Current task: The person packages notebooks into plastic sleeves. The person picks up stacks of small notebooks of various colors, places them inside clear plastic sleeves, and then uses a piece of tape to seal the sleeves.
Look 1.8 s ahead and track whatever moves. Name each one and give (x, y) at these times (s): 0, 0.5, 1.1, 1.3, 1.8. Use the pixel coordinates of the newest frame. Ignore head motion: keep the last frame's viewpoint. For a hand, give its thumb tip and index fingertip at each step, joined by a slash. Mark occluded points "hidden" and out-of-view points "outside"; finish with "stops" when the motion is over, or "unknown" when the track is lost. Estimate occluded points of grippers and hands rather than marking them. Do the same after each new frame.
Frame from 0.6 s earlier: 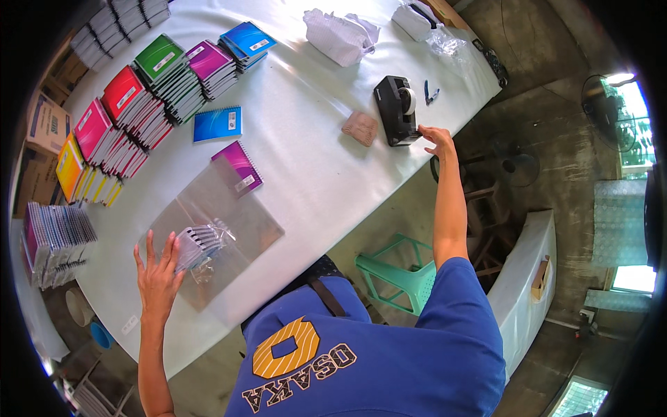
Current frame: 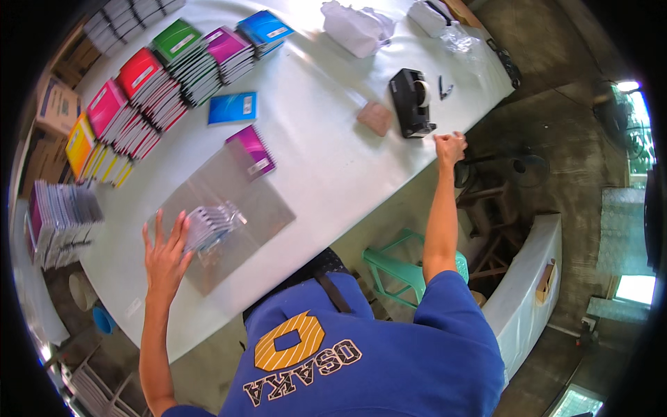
piece of clear tape: (438, 137) (365, 163) (218, 230) hidden hidden
left hand: (189, 253)/(187, 216) (207, 241)/(203, 209) (209, 236)/(201, 203) (218, 226)/(215, 189) (181, 235)/(163, 190)
right hand: (436, 138)/(441, 140) (394, 139)/(394, 137) (218, 230)/(232, 240) (224, 230)/(235, 238) (210, 242)/(204, 214)

